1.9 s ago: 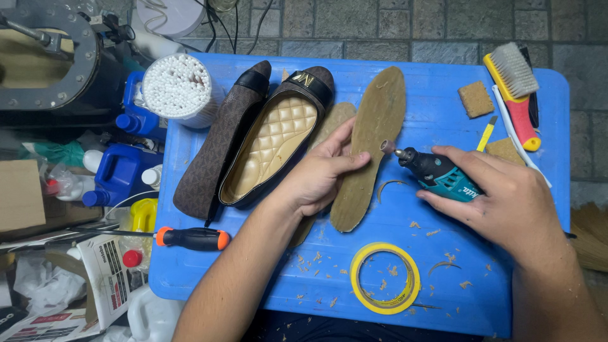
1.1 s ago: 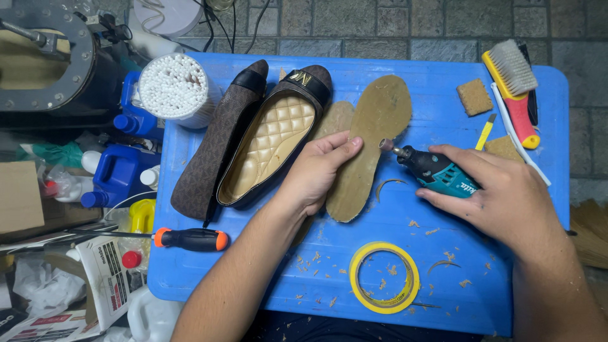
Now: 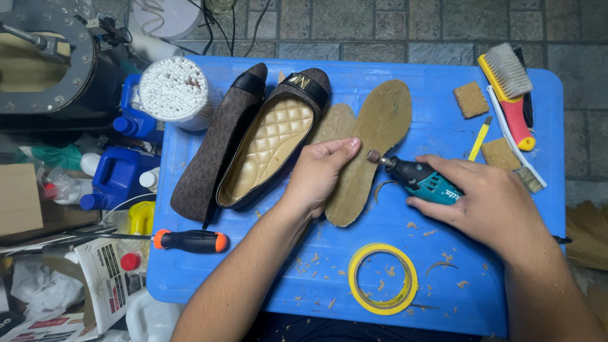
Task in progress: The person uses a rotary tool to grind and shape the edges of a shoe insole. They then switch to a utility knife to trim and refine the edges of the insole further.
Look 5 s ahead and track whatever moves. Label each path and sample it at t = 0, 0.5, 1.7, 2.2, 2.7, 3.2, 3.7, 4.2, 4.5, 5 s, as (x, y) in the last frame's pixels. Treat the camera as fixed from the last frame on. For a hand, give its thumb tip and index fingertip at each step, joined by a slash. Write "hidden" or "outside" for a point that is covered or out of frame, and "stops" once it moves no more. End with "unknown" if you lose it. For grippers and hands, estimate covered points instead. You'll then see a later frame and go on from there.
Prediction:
teal rotary tool: (437, 187) (425, 201) (440, 180) (434, 183) (422, 198) (452, 187) (436, 194) (433, 200) (429, 212) (430, 203)
left hand: (356, 142)/(368, 146) (353, 140)/(367, 142) (353, 139)/(369, 148) (352, 138)/(367, 150) (351, 136)/(368, 146) (353, 137)/(365, 127) (361, 140)/(364, 156) (360, 141)/(360, 156) stops
right hand: (413, 204)/(421, 159) (403, 219)/(408, 173) (415, 192)/(433, 149) (409, 193)/(425, 152) (401, 217)/(406, 172) (425, 206)/(436, 153) (413, 213)/(420, 166) (408, 218)/(414, 172) (405, 234)/(404, 183) (406, 220)/(414, 175)

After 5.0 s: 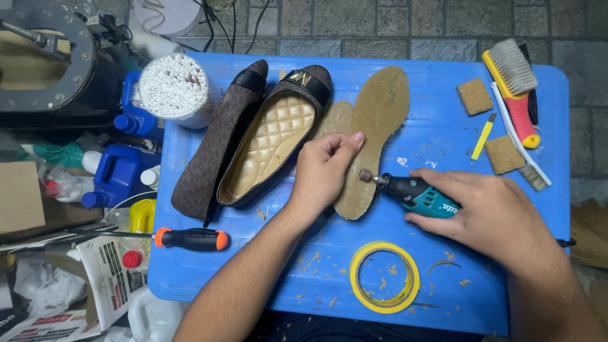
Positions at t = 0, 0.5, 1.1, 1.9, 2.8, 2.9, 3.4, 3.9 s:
tan shoe insole: (371, 143) (372, 144) (373, 145) (373, 143) (379, 129) stops
teal rotary tool: (432, 201) (432, 198) (429, 206) (437, 198) (437, 196) (435, 203) (431, 211) (429, 214)
right hand: (408, 219)/(417, 173) (407, 216)/(416, 171) (405, 223)/(411, 179) (413, 217)/(423, 169) (412, 216)/(420, 169) (411, 224)/(417, 178) (410, 233)/(410, 182) (409, 238)/(407, 186)

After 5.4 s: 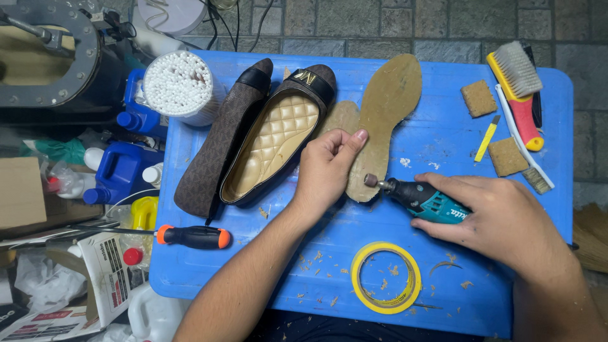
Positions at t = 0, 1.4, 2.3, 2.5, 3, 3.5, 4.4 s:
tan shoe insole: (381, 128) (381, 129) (381, 130) (386, 132) (385, 134) (378, 152) (358, 178)
teal rotary tool: (439, 207) (436, 204) (428, 219) (445, 193) (440, 196) (455, 195) (461, 179)
left hand: (364, 134)/(355, 157) (366, 137)/(355, 162) (365, 137)/(359, 159) (367, 138)/(360, 162) (367, 141)/(364, 161) (360, 159)/(348, 181) (310, 170)/(316, 171)
right hand: (416, 226)/(420, 177) (410, 221)/(420, 175) (408, 238)/(407, 189) (418, 212)/(433, 165) (412, 216)/(422, 169) (433, 217)/(437, 168) (432, 195)/(451, 145)

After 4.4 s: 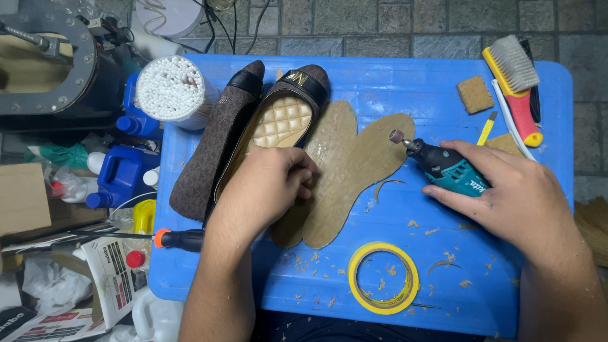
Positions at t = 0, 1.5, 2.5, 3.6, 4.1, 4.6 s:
tan shoe insole: (353, 178) (383, 169) (352, 153) (353, 154) (353, 168) (358, 178)
teal rotary tool: (459, 177) (488, 166) (445, 176) (436, 186) (464, 174) (465, 169)
left hand: (305, 171)/(312, 172) (396, 182)/(372, 138) (347, 129)/(337, 117) (348, 130)/(339, 121) (363, 146)/(360, 126) (375, 161)/(374, 136)
right hand: (430, 193)/(448, 143) (453, 179)/(478, 129) (418, 191)/(435, 144) (412, 202)/(421, 156) (434, 187)/(453, 139) (436, 182)/(458, 135)

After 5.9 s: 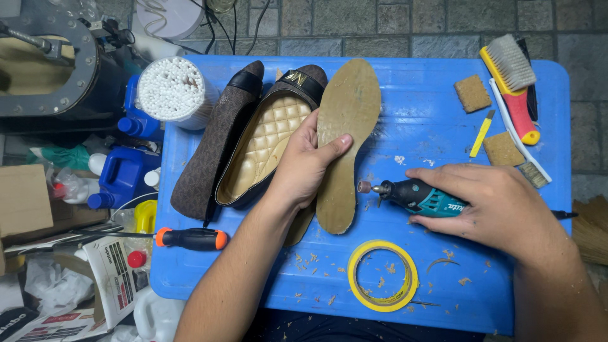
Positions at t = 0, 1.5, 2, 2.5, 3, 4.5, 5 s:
tan shoe insole: (344, 146) (343, 148) (356, 163) (371, 159) (371, 159) (349, 187) (340, 197)
teal rotary tool: (437, 202) (425, 226) (460, 191) (456, 153) (450, 152) (460, 151) (471, 164)
left hand: (349, 137)/(346, 105) (345, 135)/(347, 114) (358, 165)/(344, 115) (449, 247)/(428, 178) (451, 247)/(426, 173) (357, 125)/(346, 149) (357, 127)/(348, 146)
right hand: (411, 223)/(411, 175) (419, 246)/(392, 203) (438, 220)/(435, 163) (440, 132)/(436, 128) (443, 122)/(438, 119) (437, 168)/(458, 113) (473, 212)/(482, 186)

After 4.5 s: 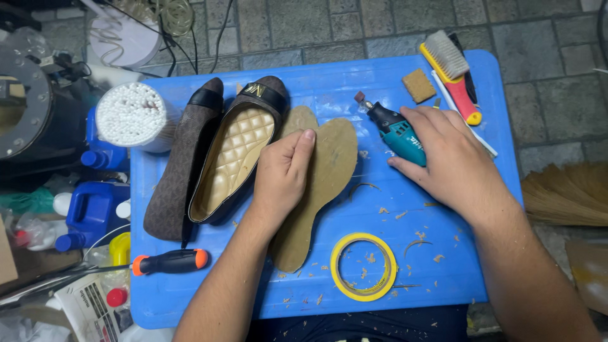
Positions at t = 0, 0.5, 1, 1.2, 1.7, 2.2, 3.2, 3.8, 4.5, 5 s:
tan shoe insole: (314, 192) (308, 202) (323, 224) (323, 221) (313, 208) (308, 215) (312, 215) (315, 223) (327, 218) (350, 178)
teal rotary tool: (410, 144) (420, 156) stops
yellow utility knife: (436, 105) (436, 105) (436, 105) (436, 105) (436, 105) (412, 118) (402, 120) (363, 184) (372, 177) (412, 148)
left hand: (313, 132)/(308, 156) (314, 134)/(309, 152) (312, 137)/(320, 137) (344, 171)/(339, 154) (324, 146)/(315, 143) (312, 138)/(310, 129) (322, 141)/(330, 131) (335, 157)/(336, 146) (315, 137)/(320, 138) (346, 164)/(353, 174)
right hand: (393, 163)/(403, 110) (428, 199)/(431, 175) (351, 195)/(336, 169) (351, 191)/(337, 167) (425, 122)/(445, 118) (423, 129)/(442, 126) (418, 127)/(427, 121) (362, 180)/(366, 159) (363, 174)/(357, 174) (411, 145)/(406, 144)

